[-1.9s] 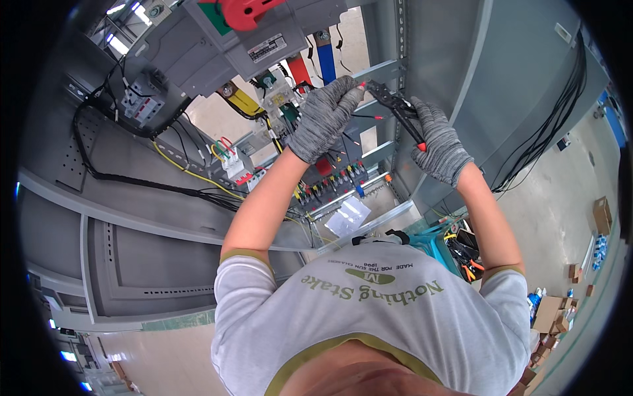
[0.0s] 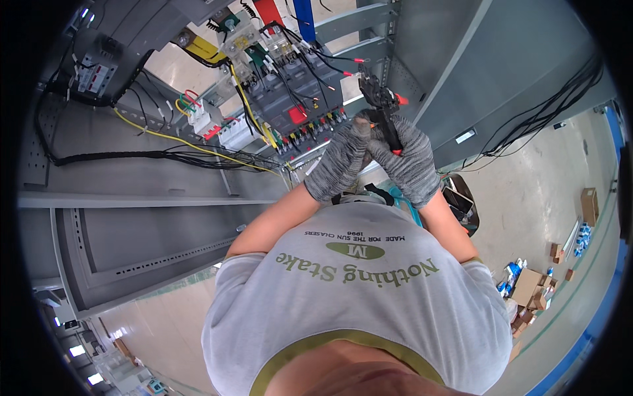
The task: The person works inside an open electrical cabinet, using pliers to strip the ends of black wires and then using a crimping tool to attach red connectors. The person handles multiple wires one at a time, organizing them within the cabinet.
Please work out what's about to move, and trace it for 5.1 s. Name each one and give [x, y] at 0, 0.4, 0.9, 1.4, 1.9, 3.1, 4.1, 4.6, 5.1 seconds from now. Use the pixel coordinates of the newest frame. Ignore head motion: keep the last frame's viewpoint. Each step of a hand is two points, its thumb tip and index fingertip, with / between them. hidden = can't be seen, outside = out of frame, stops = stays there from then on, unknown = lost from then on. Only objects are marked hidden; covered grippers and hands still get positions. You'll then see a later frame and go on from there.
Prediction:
black crimping tool with red handles: [379, 101] [427, 81] [430, 39] [397, 5] [389, 8] [391, 23] [390, 62] [370, 49] [366, 46]
red ring connector: hidden [378, 133] [380, 65] [347, 32] [340, 37] [345, 41] [338, 29] [332, 28] hidden
black wire: [321, 79] [321, 79] [328, 58] [335, 37] [329, 39] [334, 43] [329, 30] hidden hidden
left hand: [362, 113]/[384, 130] [361, 131]/[370, 126] [327, 86]/[327, 71] [335, 41]/[329, 34] [330, 41]/[328, 35] [339, 43]/[336, 43] [334, 36]/[337, 35] [331, 36]/[336, 31] [332, 31]/[335, 28]
right hand: [370, 142]/[374, 123] [389, 128]/[388, 127] [394, 64]/[393, 65] [363, 31]/[364, 31] [356, 34]/[355, 35] [383, 49]/[391, 46] [399, 106]/[409, 65] [392, 85]/[394, 44] [390, 75]/[387, 43]

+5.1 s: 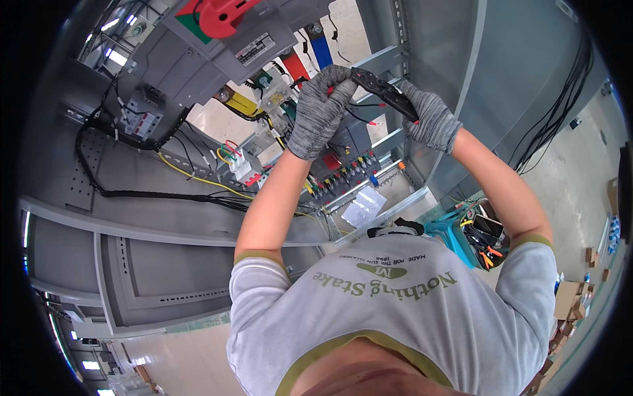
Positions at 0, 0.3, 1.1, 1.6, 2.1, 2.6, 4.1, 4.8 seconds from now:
black crimping tool with red handles: [384, 92] [386, 91] [392, 203] [412, 204] [427, 181] [428, 161] [387, 63] [374, 59]
red ring connector: hidden hidden hidden [391, 222] [404, 218] [388, 200] [362, 101] [360, 101]
black wire: hidden hidden [345, 130] [345, 130] [345, 130] [345, 130] [369, 96] [367, 97]
left hand: [353, 84]/[355, 81] [354, 85]/[356, 83] [386, 207]/[396, 202] [385, 207]/[403, 210] [393, 213]/[401, 204] [377, 205]/[374, 195] [345, 112]/[346, 100] [347, 112]/[349, 99]
right hand: [409, 116]/[401, 86] [410, 115]/[403, 87] [381, 227]/[388, 216] [392, 225]/[393, 215] [406, 219]/[410, 211] [395, 201]/[396, 195] [368, 96]/[372, 92] [367, 100]/[370, 94]

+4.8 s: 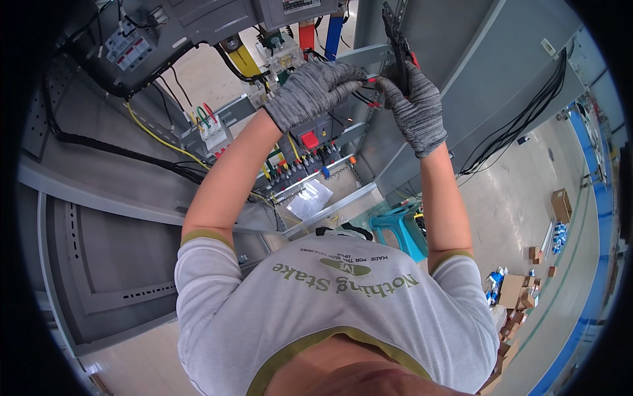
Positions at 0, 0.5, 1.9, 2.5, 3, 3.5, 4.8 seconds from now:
black crimping tool with red handles: [398, 48] [392, 53] [400, 214] [392, 107] [378, 97] [374, 94] [373, 88]
red ring connector: [372, 80] [369, 84] [358, 77] [353, 76] [351, 75] hidden hidden
black wire: [361, 81] [360, 84] [347, 78] [342, 77] hidden hidden hidden
left hand: [357, 88]/[357, 77] [356, 88]/[357, 79] [352, 83]/[351, 82] [350, 82]/[351, 81] [345, 84]/[348, 78] [343, 83]/[346, 77] [346, 78]/[347, 73]
right hand: [382, 80]/[383, 75] [380, 79]/[381, 75] [391, 237]/[393, 219] [408, 151]/[418, 102] [402, 137]/[407, 86] [403, 129]/[399, 97] [395, 119]/[389, 90]

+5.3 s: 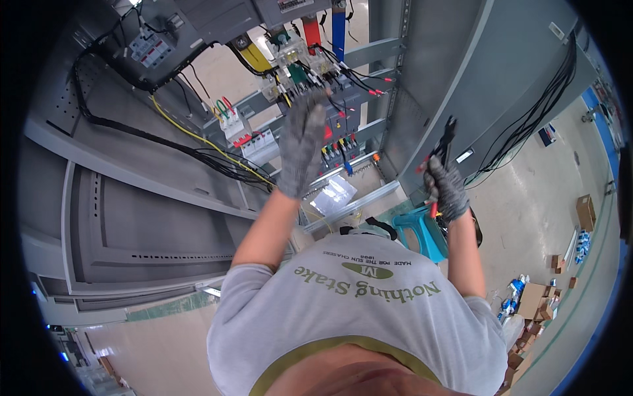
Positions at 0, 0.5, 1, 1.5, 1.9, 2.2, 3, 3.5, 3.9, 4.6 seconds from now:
black crimping tool with red handles: [442, 148] [408, 158] [372, 142] [371, 141] [408, 127] [413, 134] [427, 122] [452, 105] [459, 71] [392, 37]
red ring connector: hidden hidden hidden [356, 174] [370, 165] [377, 166] [375, 161] [398, 142] [403, 104] [364, 78]
black wire: hidden [343, 99] [343, 99] [343, 99] [343, 99] [343, 99] hidden hidden hidden [351, 77]
left hand: [331, 110]/[332, 95] [348, 155]/[375, 161] [354, 146]/[377, 153] [351, 141]/[381, 154] [362, 161]/[368, 169] [369, 169]/[371, 169] [369, 169]/[370, 159] [342, 96]/[340, 86] [343, 108]/[341, 102] [346, 84]/[344, 76]
right hand: [430, 159]/[426, 156] [377, 190]/[379, 181] [360, 177]/[365, 155] [364, 176]/[365, 160] [375, 166]/[376, 164] [377, 169]/[376, 171] [391, 161]/[386, 163] [406, 138]/[403, 141] [413, 102]/[412, 100] [374, 76]/[377, 66]

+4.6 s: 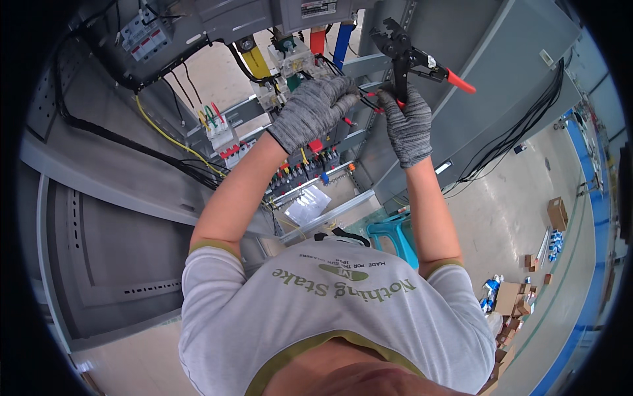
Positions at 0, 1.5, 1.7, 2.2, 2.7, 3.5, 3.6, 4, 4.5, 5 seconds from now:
black crimping tool with red handles: [404, 57] [392, 215] [375, 223] [405, 132] [375, 101] [372, 103] [373, 103] [429, 120] [366, 172] [392, 150]
red ring connector: [371, 95] [359, 89] [358, 89] [356, 84] hidden hidden hidden [382, 120] stops
red ring connector: hidden hidden hidden hidden hidden hidden hidden hidden [358, 202] [366, 191]
black wire: [358, 93] [350, 88] [351, 87] [349, 82] hidden hidden hidden [375, 111] stops
left hand: [354, 100]/[350, 91] [350, 98]/[350, 94] [348, 96]/[350, 94] [349, 90]/[349, 92] [344, 93]/[345, 85] [346, 90]/[346, 84] [346, 89]/[347, 84] [343, 102]/[351, 93] [349, 168]/[371, 172] [362, 173]/[369, 176]
right hand: [382, 94]/[384, 84] [408, 237]/[407, 218] [384, 249]/[380, 235] [409, 176]/[418, 138] [410, 141]/[406, 92] [401, 133]/[392, 103] [399, 134]/[389, 105] [420, 144]/[418, 134] [363, 198]/[368, 172] [375, 187]/[372, 181]

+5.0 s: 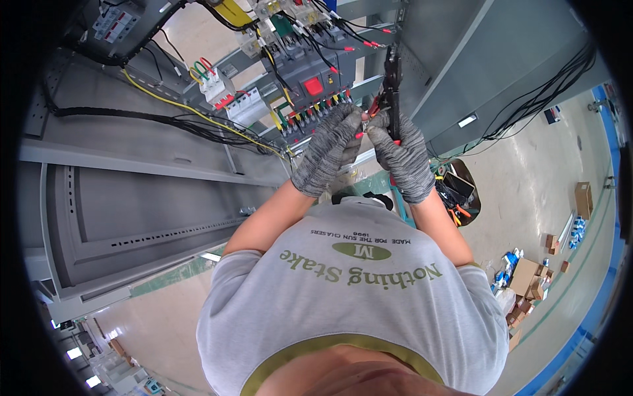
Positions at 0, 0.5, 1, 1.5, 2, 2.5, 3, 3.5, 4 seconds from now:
black crimping tool with red handles: [392, 89] [445, 62] outside outside outside outside [435, 110] [400, 174] [386, 46]
red ring connector: [360, 135] [401, 95] [372, 26] [369, 16] [360, 22] [354, 29] [350, 22] [343, 21] [331, 28]
black wire: hidden hidden [322, 28] [349, 28] [349, 27] [347, 31] [341, 23] [336, 23] [325, 29]
left hand: [353, 114]/[366, 118] [304, 67]/[315, 54] [318, 36]/[326, 33] [341, 33]/[339, 25] [346, 36]/[342, 27] [345, 35]/[347, 27] [341, 29]/[343, 23] [338, 27]/[342, 26] [327, 32]/[334, 31]
right hand: [370, 131]/[369, 124] [414, 92]/[413, 93] [386, 21]/[388, 16] [376, 13]/[380, 6] [370, 14]/[375, 7] [362, 21]/[366, 12] [428, 140]/[435, 120] [394, 203]/[391, 188] [417, 101]/[418, 45]

